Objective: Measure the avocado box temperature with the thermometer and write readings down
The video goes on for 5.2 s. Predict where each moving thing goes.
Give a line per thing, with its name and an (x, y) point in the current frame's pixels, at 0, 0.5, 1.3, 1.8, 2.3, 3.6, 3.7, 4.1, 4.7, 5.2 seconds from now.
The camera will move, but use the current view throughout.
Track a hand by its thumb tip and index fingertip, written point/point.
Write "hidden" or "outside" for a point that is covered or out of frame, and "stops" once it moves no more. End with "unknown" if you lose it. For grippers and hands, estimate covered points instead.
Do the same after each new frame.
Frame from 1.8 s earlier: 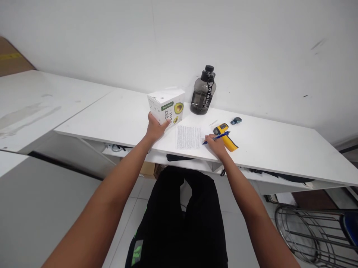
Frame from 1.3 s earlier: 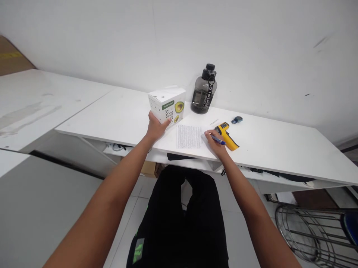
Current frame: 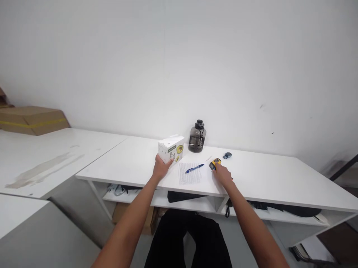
white avocado meal box: (171, 149) (166, 158) (203, 243) (204, 245) (205, 247) (129, 219) (142, 195) (165, 155) (169, 146) (171, 145)
yellow infrared thermometer: (216, 165) (227, 181) outside outside outside (244, 222) (240, 191) (228, 167) (225, 163) (224, 167)
left hand: (173, 159)/(163, 154) (166, 164)/(164, 165) (197, 266)/(183, 241) outside/(184, 244) outside/(185, 245) (132, 232)/(122, 226) unknown
right hand: (214, 170)/(217, 164) (223, 187)/(225, 188) outside outside outside (237, 229)/(245, 215) (233, 200)/(242, 190) (224, 172)/(230, 167) (223, 170)/(228, 166) (203, 166)/(199, 164)

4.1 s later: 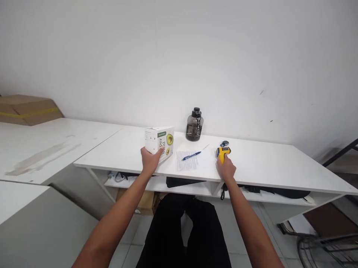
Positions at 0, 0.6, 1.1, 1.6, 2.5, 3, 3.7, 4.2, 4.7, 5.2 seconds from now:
white avocado meal box: (160, 142) (165, 134) (167, 134) stops
blue pen: (191, 156) (191, 156) (187, 155) (209, 157) (206, 155) (206, 155) (207, 155) (210, 155) (208, 159) (192, 155)
left hand: (163, 147)/(149, 146) (168, 143)/(157, 140) stops
right hand: (219, 159)/(225, 154) (219, 157)/(224, 153) (199, 154)/(195, 151) (199, 152)/(199, 157) (198, 155)/(202, 160) (198, 154)/(202, 160) (199, 154)/(203, 160) (201, 151)/(202, 158) (199, 152)/(200, 154) (199, 155)/(199, 150)

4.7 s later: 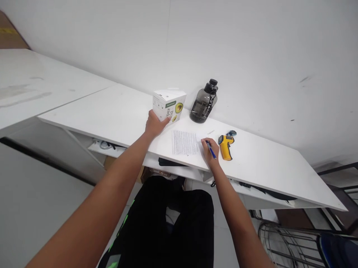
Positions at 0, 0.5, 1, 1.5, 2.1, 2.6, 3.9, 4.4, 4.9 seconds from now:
white avocado meal box: (169, 106) (170, 105) (168, 106) (169, 105) (146, 172) (176, 238) (161, 156) (159, 110) (159, 109)
yellow infrared thermometer: (225, 146) (225, 146) (225, 146) (225, 141) (210, 239) (206, 258) hidden (232, 225) (227, 171)
blue pen: (211, 149) (193, 139) (194, 143) stops
left hand: (170, 119)/(157, 112) (170, 119)/(157, 112) (170, 118)/(157, 111) (170, 118)/(157, 112) (143, 179)/(136, 166) (162, 245)/(150, 211) (158, 167)/(142, 156) (162, 123)/(144, 117) (161, 120)/(142, 114)
right hand: (203, 140)/(203, 141) (201, 142)/(202, 136) (212, 140)/(210, 138) (219, 147)/(228, 147) (192, 258)/(195, 244) outside/(192, 264) unknown

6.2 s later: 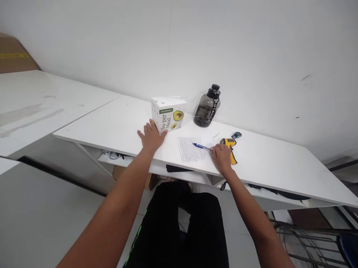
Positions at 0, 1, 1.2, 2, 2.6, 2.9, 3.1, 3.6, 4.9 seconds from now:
blue pen: (202, 147) (224, 153) (223, 151) (220, 153) (220, 152) (221, 152) (221, 152) (221, 153) (203, 148)
right hand: (211, 148)/(210, 150) (217, 144)/(210, 142) (217, 141)/(210, 144) (209, 148)/(213, 156) (209, 149)/(214, 157) (209, 149)/(215, 156) (210, 149)/(215, 156) (210, 148)/(216, 156) (210, 148)/(210, 142)

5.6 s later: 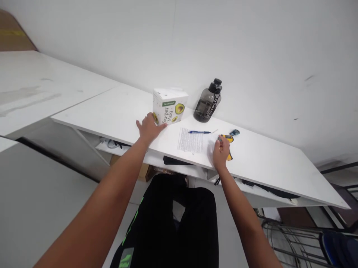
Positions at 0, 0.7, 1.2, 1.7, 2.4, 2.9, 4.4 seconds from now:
white avocado meal box: (170, 106) (161, 108) (163, 183) (177, 214) (188, 232) (168, 162) (172, 109)
yellow infrared thermometer: (229, 144) (226, 142) (232, 249) outside outside outside (226, 180)
left hand: (166, 124)/(155, 116) (163, 121)/(154, 120) (141, 206)/(144, 176) (154, 245)/(148, 195) (160, 266)/(152, 205) (155, 179)/(143, 166) (174, 129)/(162, 121)
right hand: (219, 140)/(218, 135) (220, 146)/(227, 145) (224, 254)/(218, 225) outside/(222, 249) outside/(224, 256) outside/(240, 235) (217, 183)/(211, 182)

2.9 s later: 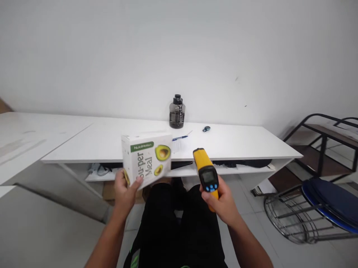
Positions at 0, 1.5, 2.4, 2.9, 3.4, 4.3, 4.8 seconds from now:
white avocado meal box: (148, 158) (148, 125) (149, 125) stops
yellow infrared thermometer: (206, 175) (190, 157) (198, 140) (195, 132) stops
blue pen: (180, 138) (180, 138) (180, 138) (176, 138) (191, 141) stops
left hand: (141, 174)/(131, 170) (154, 140)/(142, 137) (153, 140)/(142, 137) (153, 139)/(143, 137) (153, 139)/(143, 137) (160, 141)/(141, 133) (160, 141)/(141, 132)
right hand: (201, 191)/(201, 182) (189, 163)/(188, 166) (197, 145)/(203, 141) (186, 138)/(184, 133) (182, 137)/(182, 142) (181, 143)/(184, 149) (182, 143)/(185, 148)

